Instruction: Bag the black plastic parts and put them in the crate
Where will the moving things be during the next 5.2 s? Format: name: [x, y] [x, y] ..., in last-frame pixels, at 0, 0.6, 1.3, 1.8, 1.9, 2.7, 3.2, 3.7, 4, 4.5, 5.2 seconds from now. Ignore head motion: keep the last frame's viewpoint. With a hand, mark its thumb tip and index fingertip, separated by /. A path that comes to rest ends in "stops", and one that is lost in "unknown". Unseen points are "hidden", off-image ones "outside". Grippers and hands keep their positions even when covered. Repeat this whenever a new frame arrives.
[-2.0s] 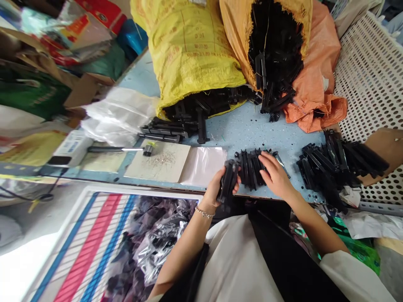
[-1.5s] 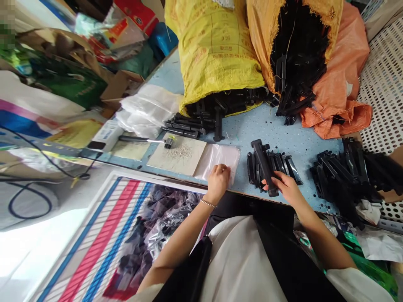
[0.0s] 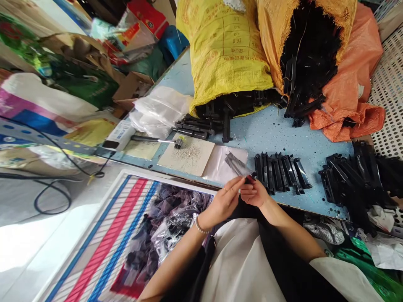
bunch of black plastic parts: [259, 170] [261, 173] [260, 157] [241, 177] [244, 176] [246, 169] hidden hidden hidden hidden hidden
bunch of black plastic parts: [273, 172] [273, 172] [273, 172] [273, 172] [273, 172] [273, 172] [274, 174] [266, 176] [265, 177] [248, 174] [247, 169]
clear plastic bag: [236, 167] [178, 242] hidden hidden hidden hidden hidden hidden hidden hidden hidden
clear plastic bag: hidden [226, 165] [227, 165] [228, 164] [228, 165] [243, 163] hidden hidden hidden hidden hidden
left hand: [233, 190]/[241, 175] [193, 235]/[193, 232] [238, 168]/[239, 168] [225, 165]/[227, 163] [221, 167]/[227, 159] [239, 191]/[250, 178] unknown
right hand: [241, 177]/[241, 187] [260, 160]/[251, 162] [262, 169]/[259, 168] [250, 188]/[247, 190] [247, 185]/[243, 188] [248, 183]/[247, 187] [279, 169]/[273, 164] [271, 185]/[274, 178] [271, 185]/[269, 179] [254, 179]/[247, 181] [249, 175]/[245, 177]

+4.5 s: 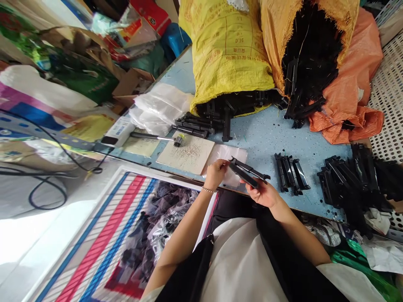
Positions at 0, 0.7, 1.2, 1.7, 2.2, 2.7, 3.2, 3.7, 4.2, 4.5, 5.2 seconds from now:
bunch of black plastic parts: [247, 174] [247, 169] [189, 233] hidden hidden hidden hidden hidden hidden hidden hidden
bunch of black plastic parts: [283, 172] [283, 172] [283, 172] [276, 175] [267, 177] [255, 171] [253, 171] [251, 172] [244, 175] [241, 169] hidden
clear plastic bag: [229, 164] [234, 164] [191, 221] hidden hidden hidden hidden hidden hidden hidden hidden
clear plastic bag: hidden hidden [226, 164] [226, 164] [229, 163] [228, 165] [228, 165] [230, 165] [231, 164] [239, 163] [175, 236]
left hand: [228, 167]/[229, 164] [233, 182]/[243, 165] [201, 235]/[206, 228] [210, 199]/[208, 199] [235, 165]/[233, 168] [228, 165]/[230, 163] [234, 165]/[226, 162] [230, 164]/[223, 162] [219, 164]/[229, 154] [240, 189]/[254, 174] unknown
right hand: [253, 179]/[246, 181] [248, 175]/[244, 177] [275, 181]/[273, 176] [279, 182]/[280, 180] [268, 184]/[266, 183] [260, 180]/[257, 181] [259, 179]/[253, 180] [256, 178]/[247, 177] [250, 181]/[243, 180] [246, 176]/[245, 180] [302, 184]/[304, 178]

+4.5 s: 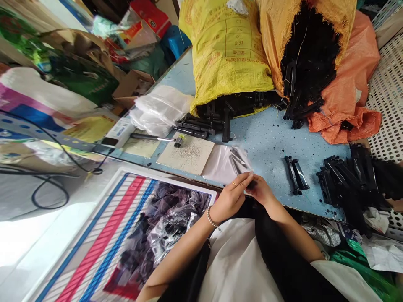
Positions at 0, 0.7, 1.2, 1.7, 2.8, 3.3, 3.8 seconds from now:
bunch of black plastic parts: [295, 174] [296, 175] [261, 172] [261, 172] [249, 173] [241, 172] [240, 172]
clear plastic bag: [239, 164] [175, 237] hidden hidden hidden hidden hidden
right hand: [245, 176]/[244, 180] [301, 184]/[303, 178] [266, 183]/[264, 179] [263, 184]/[262, 184] [253, 181]/[243, 181] [245, 179]/[235, 180] [244, 180]/[236, 179]

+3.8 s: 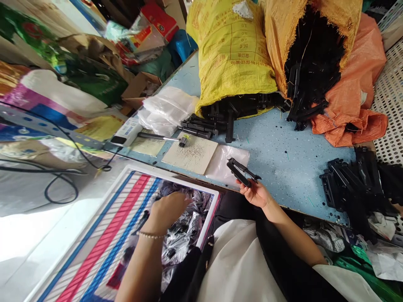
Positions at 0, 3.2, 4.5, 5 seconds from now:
bunch of black plastic parts: hidden [266, 174] [278, 183] [278, 183]
bunch of black plastic parts: hidden [249, 119] [253, 129] [270, 149]
right hand: [247, 180]/[238, 179] [279, 164]/[277, 180] [248, 141]/[249, 146] [276, 157]/[274, 150]

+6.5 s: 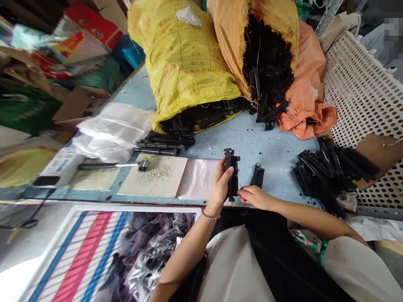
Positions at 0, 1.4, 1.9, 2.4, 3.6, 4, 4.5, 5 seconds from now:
bunch of black plastic parts: [231, 174] hidden hidden hidden hidden [258, 184] stops
bunch of black plastic parts: hidden [239, 170] [231, 171] [226, 167] [232, 170] [222, 174] [244, 184] hidden
bunch of black plastic parts: hidden hidden hidden hidden hidden hidden [262, 143] [248, 177]
left hand: [230, 167]/[229, 160] [243, 167]/[240, 162] [234, 162]/[234, 166] [232, 169]/[227, 162] [237, 164]/[232, 165] [221, 167]/[220, 162] [240, 168]/[238, 159] [252, 176]/[242, 158]
right hand: [238, 192]/[243, 201] [250, 153]/[250, 169] [237, 187]/[241, 192] [236, 189]/[243, 195] [235, 192]/[241, 189] [256, 135]/[255, 135] [272, 151]/[270, 150] [256, 160]/[258, 165]

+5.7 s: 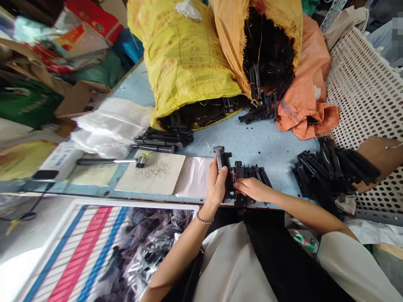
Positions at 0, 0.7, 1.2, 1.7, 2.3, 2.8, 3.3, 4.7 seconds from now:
bunch of black plastic parts: [224, 171] [233, 185] stops
bunch of black plastic parts: hidden [246, 136] [238, 177] [236, 179] [225, 177] [221, 180] [231, 182] [214, 187]
left hand: [224, 167]/[220, 157] [227, 164]/[225, 152] [239, 174]/[234, 162] [237, 178]/[232, 165] [224, 166]/[223, 165] [221, 167]/[221, 167] unknown
right hand: [233, 184]/[238, 193] [251, 139]/[246, 146] [248, 166]/[250, 165] [243, 167]/[247, 175] [231, 199]/[239, 194] [258, 179]/[254, 169] [242, 200]/[241, 178] [225, 186]/[213, 197]

